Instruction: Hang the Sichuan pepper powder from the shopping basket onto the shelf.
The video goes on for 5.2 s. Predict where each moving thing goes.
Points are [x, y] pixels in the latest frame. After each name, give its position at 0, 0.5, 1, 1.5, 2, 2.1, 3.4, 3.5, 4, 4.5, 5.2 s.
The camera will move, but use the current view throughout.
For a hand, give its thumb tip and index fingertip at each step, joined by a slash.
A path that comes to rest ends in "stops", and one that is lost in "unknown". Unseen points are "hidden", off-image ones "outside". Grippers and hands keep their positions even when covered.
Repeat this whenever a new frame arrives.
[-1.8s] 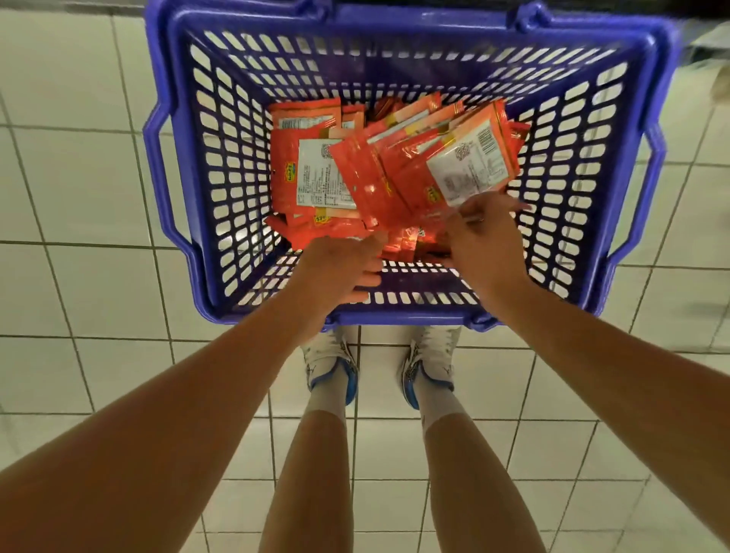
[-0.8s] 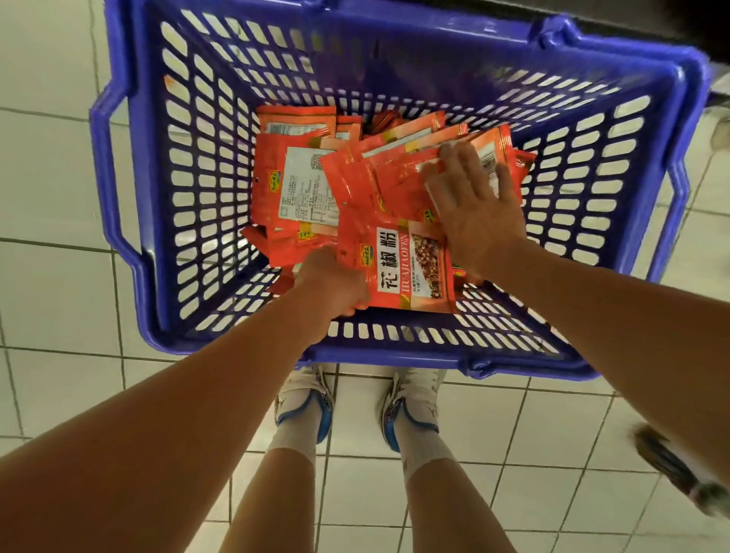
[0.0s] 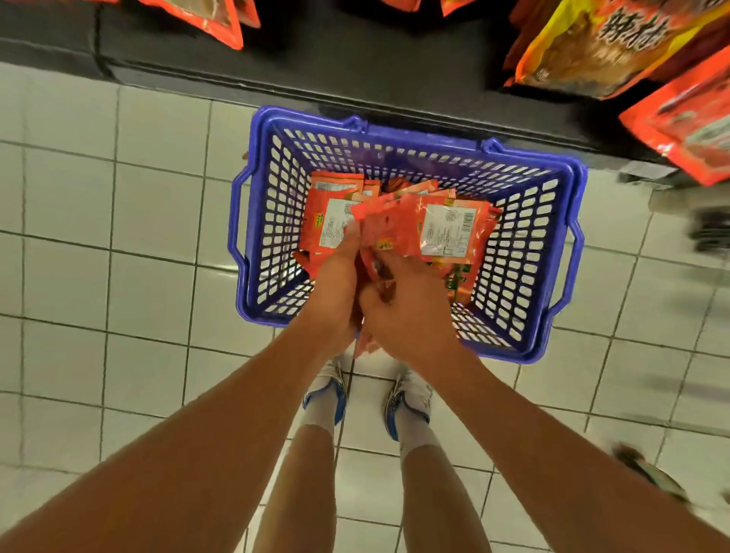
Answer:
red Sichuan pepper powder packet: [365, 291] [500, 256] hidden hidden hidden hidden hidden hidden hidden hidden hidden
red Sichuan pepper powder packet: [391, 237] outside hidden hidden hidden hidden hidden hidden hidden hidden hidden
left hand: [362, 228]/[393, 235] [518, 66]/[486, 18] unknown

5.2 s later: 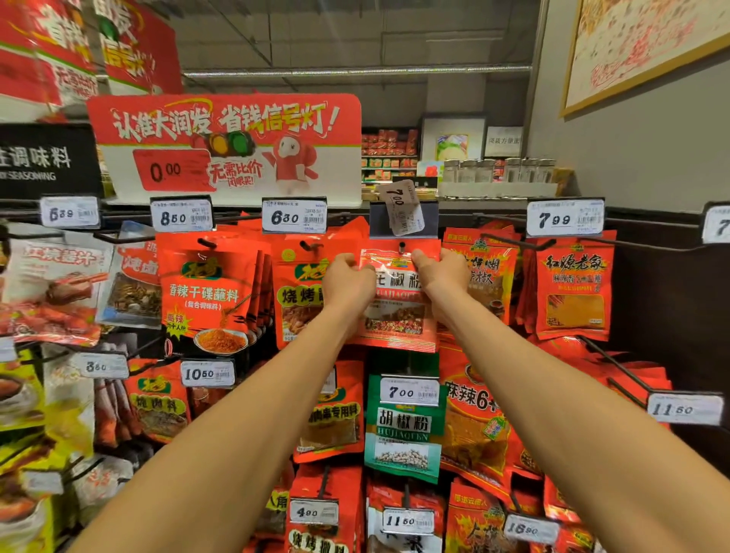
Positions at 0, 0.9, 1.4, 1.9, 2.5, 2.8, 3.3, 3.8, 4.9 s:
red Sichuan pepper powder packet: hidden hidden outside outside outside outside outside outside [315, 457]
red Sichuan pepper powder packet: hidden hidden hidden hidden hidden outside outside outside [400, 469]
left hand: [368, 264]/[359, 255] [337, 347]/[350, 356] outside outside outside outside outside outside [294, 426]/[298, 427]
right hand: [415, 248]/[415, 261] [439, 350]/[433, 359] outside outside outside outside outside outside [404, 411]/[398, 417]

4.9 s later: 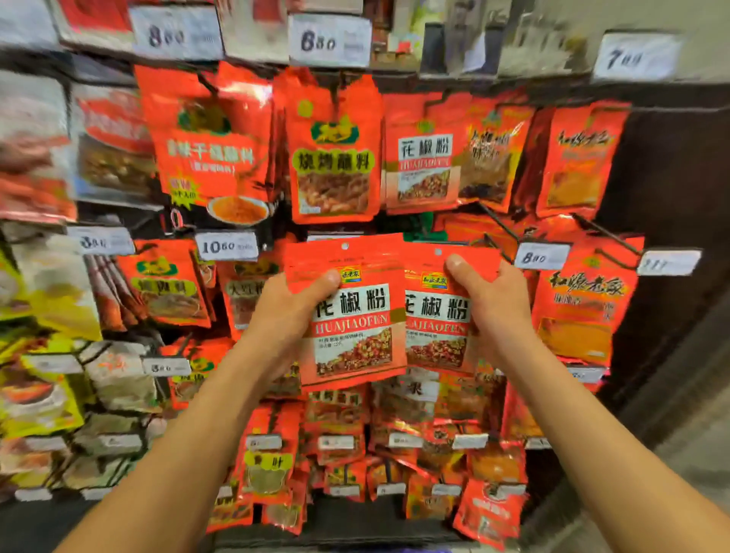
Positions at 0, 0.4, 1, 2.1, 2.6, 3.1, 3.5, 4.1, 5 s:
red Sichuan pepper powder packet: [348, 310] [387, 214] [388, 183] [438, 163] [435, 157] [432, 163] [418, 152] [421, 138] [421, 138]
red Sichuan pepper powder packet: [443, 308] [466, 178] [453, 159] hidden hidden hidden hidden hidden hidden
left hand: [342, 275]/[345, 277] [387, 154]/[389, 156] [391, 109]/[388, 119] [434, 85]/[429, 97] [438, 80]/[431, 85] [415, 106]/[409, 124] [412, 104]/[397, 120] [407, 142]/[404, 143] [324, 539]/[331, 539]
right hand: [447, 259]/[445, 262] [474, 111]/[474, 121] [450, 88]/[453, 106] [471, 85]/[464, 102] [468, 84]/[461, 101] [464, 96]/[458, 122] [442, 97]/[440, 112] [507, 149]/[497, 149] [420, 545]/[416, 552]

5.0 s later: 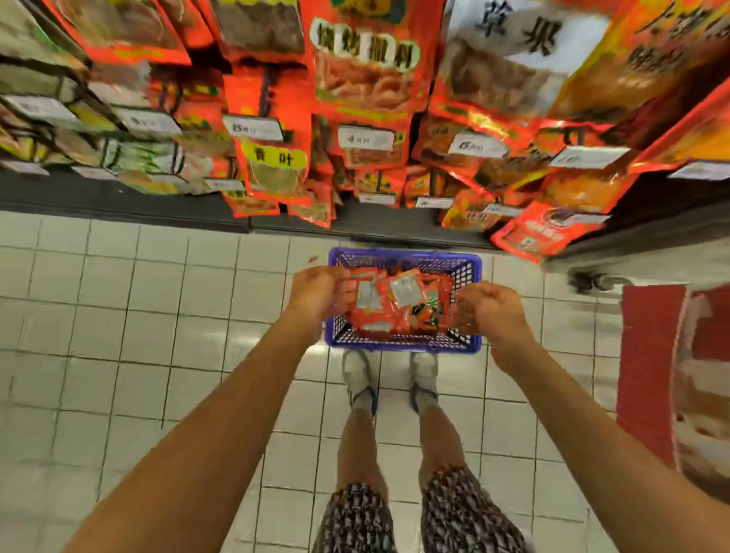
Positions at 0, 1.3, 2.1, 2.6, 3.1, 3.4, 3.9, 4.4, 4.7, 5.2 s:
red Sichuan pepper powder packet: [404, 291] [382, 316] [352, 318] [364, 309] [356, 237] hidden hidden hidden hidden hidden
red Sichuan pepper powder packet: [366, 295] [366, 295] [375, 302] [380, 288] [460, 239] hidden hidden hidden hidden hidden
left hand: [344, 275]/[353, 276] [373, 324]/[370, 315] [349, 316]/[349, 307] [360, 300]/[361, 298] [346, 209]/[348, 199] unknown
right hand: [460, 293]/[455, 301] [384, 318]/[381, 313] [392, 314]/[394, 312] [390, 297]/[383, 294] [455, 171]/[450, 193] unknown

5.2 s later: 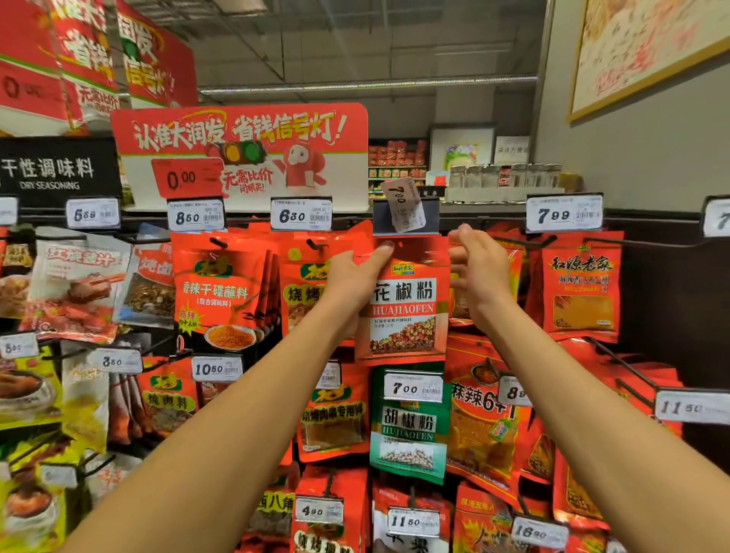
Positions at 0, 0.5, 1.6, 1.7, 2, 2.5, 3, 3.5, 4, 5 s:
red Sichuan pepper powder packet: [403, 300] [408, 294] [402, 288] stops
left hand: [391, 245]/[385, 256] [400, 240]/[392, 245] [359, 283]/[369, 284] [356, 287]/[367, 289] [345, 331]/[351, 336] outside outside outside outside outside
right hand: [458, 225]/[445, 239] [423, 249]/[426, 261] [420, 242]/[422, 264] [434, 256]/[433, 272] [450, 331]/[443, 341] outside outside outside outside outside

